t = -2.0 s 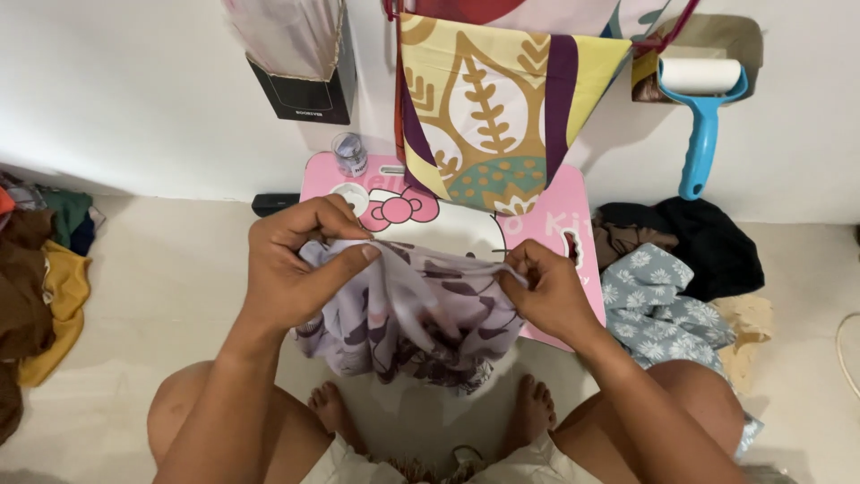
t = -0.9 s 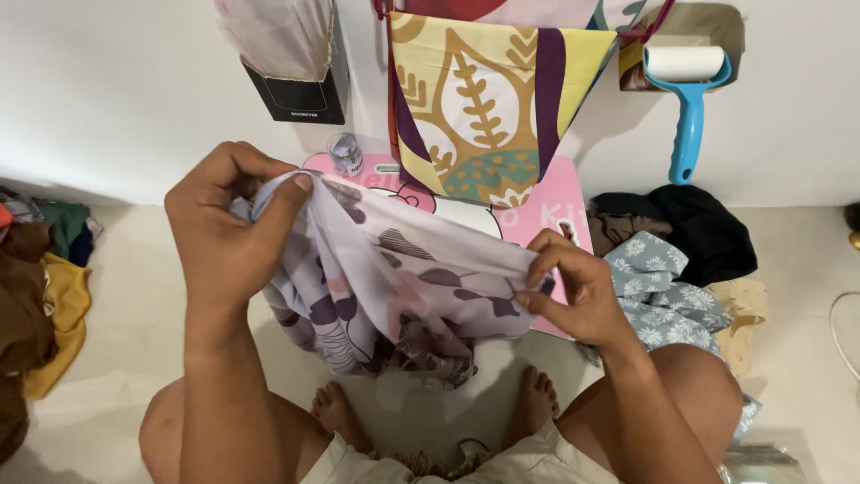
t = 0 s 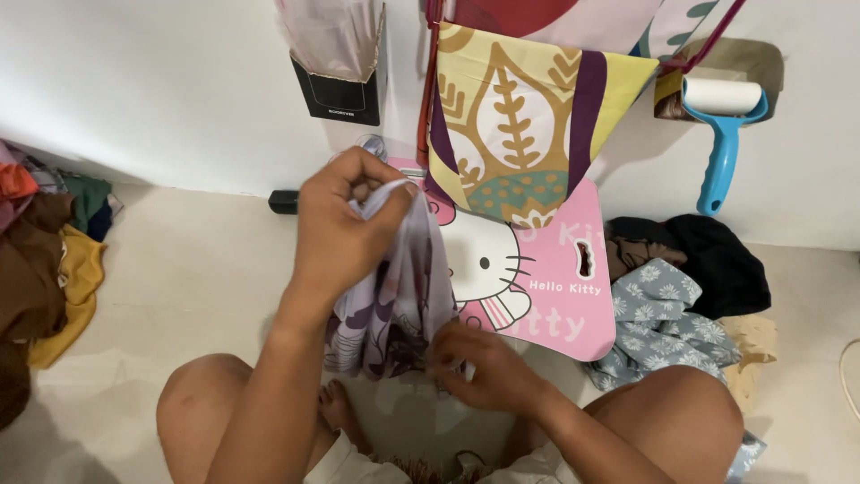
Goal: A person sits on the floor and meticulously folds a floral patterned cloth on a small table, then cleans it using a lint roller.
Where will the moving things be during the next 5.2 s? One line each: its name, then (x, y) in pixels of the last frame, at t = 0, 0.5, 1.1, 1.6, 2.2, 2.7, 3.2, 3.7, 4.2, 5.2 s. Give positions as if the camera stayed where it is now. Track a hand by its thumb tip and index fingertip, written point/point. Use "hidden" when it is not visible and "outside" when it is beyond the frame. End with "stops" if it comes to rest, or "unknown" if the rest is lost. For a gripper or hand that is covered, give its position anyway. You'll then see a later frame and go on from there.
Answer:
lavender floral cloth: (396, 302) (416, 334) (431, 340) (415, 326) (395, 291) (339, 290) (339, 298) (405, 309) (470, 325) (446, 326)
left hand: (406, 195)/(401, 192) (482, 244)/(484, 240) (490, 260)/(492, 251) (458, 247)/(468, 235) (369, 195)/(368, 179) (196, 151)/(171, 136) (79, 159)/(72, 147) (167, 223)/(161, 208) (195, 253)/(189, 261) (509, 280)/(505, 224)
right hand: (443, 375)/(440, 370) (463, 297)/(479, 293) (487, 281)/(485, 283) (470, 301)/(461, 307) (480, 310)/(475, 292) (479, 328)/(467, 317) (524, 316)/(534, 314) (657, 297)/(659, 291) (784, 282)/(791, 273) (519, 261)/(526, 255)

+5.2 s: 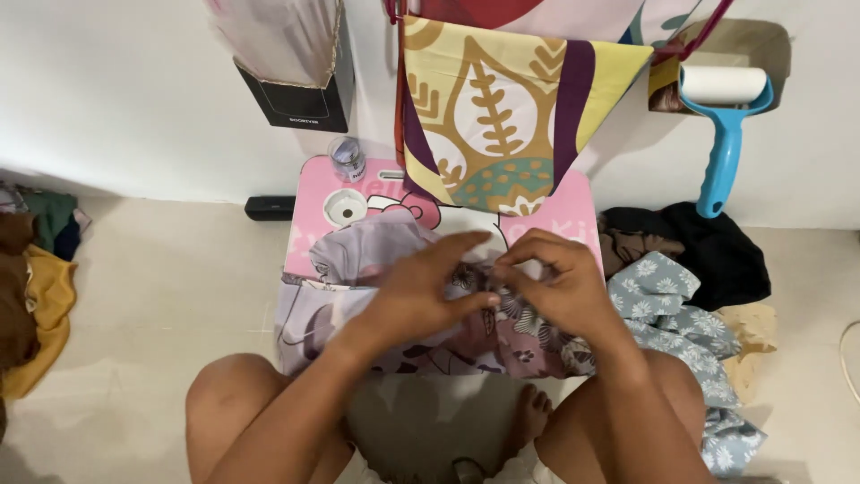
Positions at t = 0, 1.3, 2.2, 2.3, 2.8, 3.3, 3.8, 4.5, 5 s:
lavender floral cloth: (423, 347) (448, 312) (438, 307) (434, 304) (379, 308) (386, 308) (394, 311) (410, 337) (418, 360)
left hand: (486, 298)/(481, 235) (441, 280)/(445, 269) (440, 257)/(444, 234) (432, 235)/(439, 217) (423, 233)/(422, 189) (470, 287)/(453, 227) (484, 362)/(468, 311) (381, 240)/(385, 224) (355, 246)/(355, 223)
right hand: (498, 273)/(504, 268) (550, 270)/(559, 252) (557, 252)/(551, 250) (558, 250)/(546, 242) (459, 263)/(450, 285) (461, 280)/(464, 278) (498, 258)/(496, 257) (521, 328)/(515, 317) (538, 469)/(529, 471)

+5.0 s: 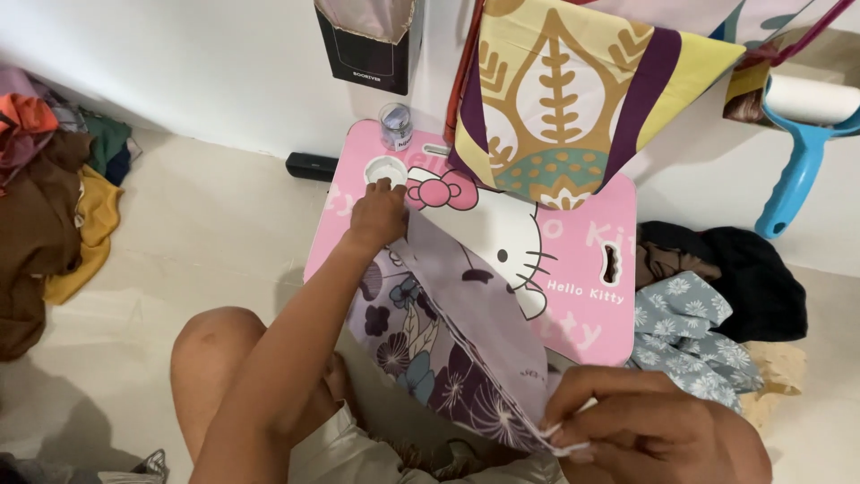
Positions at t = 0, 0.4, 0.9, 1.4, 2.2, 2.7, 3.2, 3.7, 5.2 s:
lavender floral cloth: (450, 336) (463, 348) (490, 350) (515, 333) (499, 318) (497, 314) (494, 325) (506, 353) (516, 364)
left hand: (396, 219)/(399, 196) (370, 215)/(372, 210) (296, 235)/(303, 224) (291, 237)/(289, 231) (289, 242)/(295, 235) (286, 238)/(290, 232) (275, 255)/(284, 244) (186, 319)/(203, 304) (241, 322)/(255, 314)
right hand: (575, 456)/(567, 455) outside/(662, 483) (801, 407)/(782, 397) (820, 327)/(839, 320) (763, 285)/(764, 273) (762, 286)/(759, 269) (751, 320)/(757, 312) (842, 341)/(831, 360) (829, 342)/(838, 330)

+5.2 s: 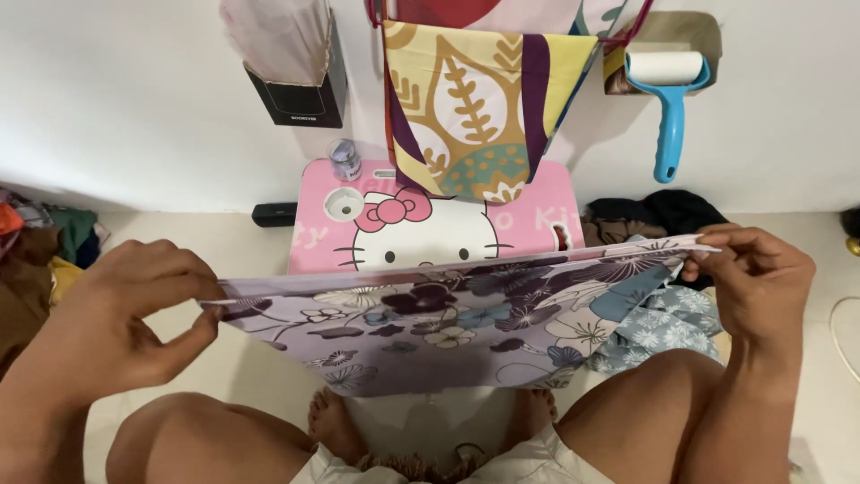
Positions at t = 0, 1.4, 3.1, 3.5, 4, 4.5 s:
lavender floral cloth: (450, 320) (434, 299) (420, 294) (428, 299) (422, 166) (431, 293)
left hand: (199, 327)/(211, 318) (181, 287)/(187, 269) (39, 256)/(65, 233) (106, 219)/(106, 203) unknown
right hand: (707, 253)/(709, 242) (698, 243)/(706, 235) (771, 249)/(773, 227) (761, 239)/(767, 225) (772, 76)/(777, 61) (708, 390)/(710, 377)

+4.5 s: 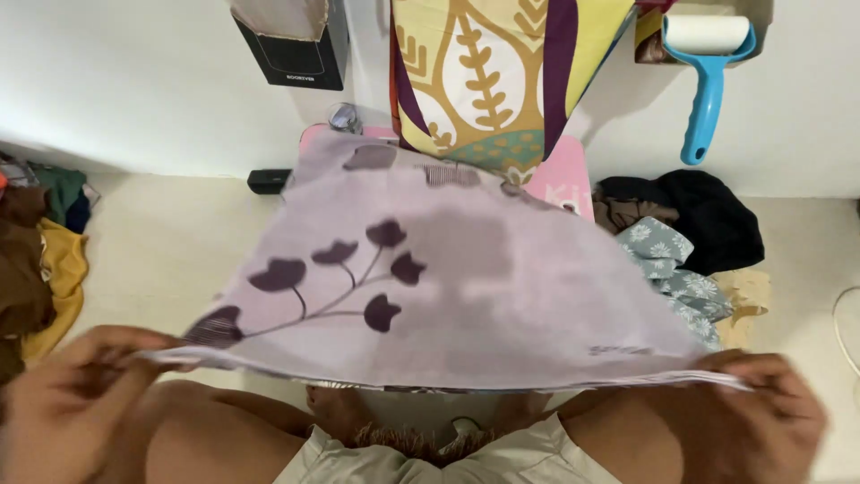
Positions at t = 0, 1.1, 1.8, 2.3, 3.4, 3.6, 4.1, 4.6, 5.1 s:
lavender floral cloth: (437, 276) (416, 232) (401, 249) (359, 247) (354, 250) (351, 249) (363, 252) (360, 251) (352, 253)
left hand: (144, 370)/(158, 344) (436, 273)/(448, 251) (297, 218)/(291, 193) (191, 202)/(185, 190) (189, 204)/(179, 191) (167, 208)/(161, 198) (216, 212)/(204, 197) (195, 205)/(187, 196) (200, 197)/(192, 187)
right hand: (731, 392)/(736, 379) (461, 280)/(455, 241) (506, 268)/(493, 249) (509, 256)/(507, 232) (487, 271)/(478, 264) (501, 245)/(501, 237) (498, 235)/(504, 223) (537, 250)/(545, 242) (501, 285)/(510, 262)

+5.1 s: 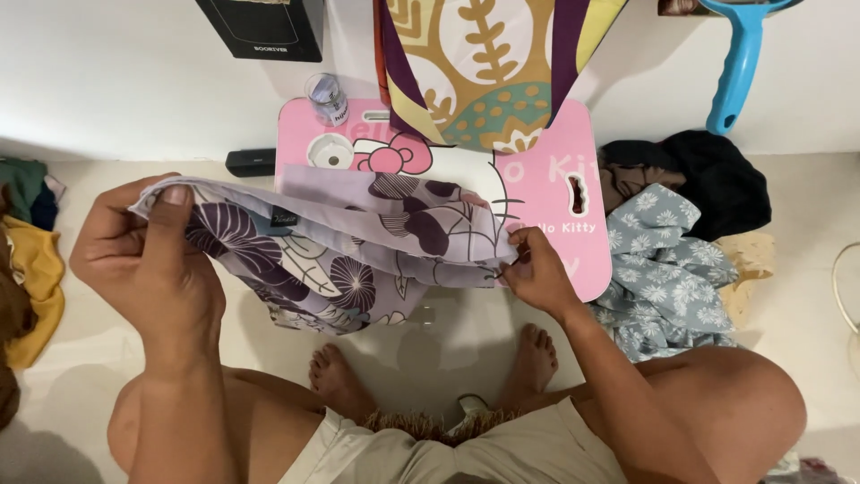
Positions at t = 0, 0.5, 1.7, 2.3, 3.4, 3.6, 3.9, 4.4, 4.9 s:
lavender floral cloth: (349, 245) (349, 246) (436, 338) (411, 283) (405, 269) (402, 274) (397, 275) stops
left hand: (173, 196)/(162, 185) (178, 195)/(164, 185) (24, 316)/(20, 317) (143, 230)/(138, 212) (107, 208)/(107, 209) (111, 211)/(111, 206) (106, 211)/(106, 203) (105, 214)/(107, 205) (99, 213)/(100, 203)
right hand: (506, 267)/(514, 243) (484, 278)/(493, 255) (833, 292)/(832, 274) (660, 233)/(658, 231) (652, 246)/(656, 233) (648, 248)/(653, 241) (637, 255)/(641, 248) (643, 255)/(641, 245) (637, 252)/(637, 242)

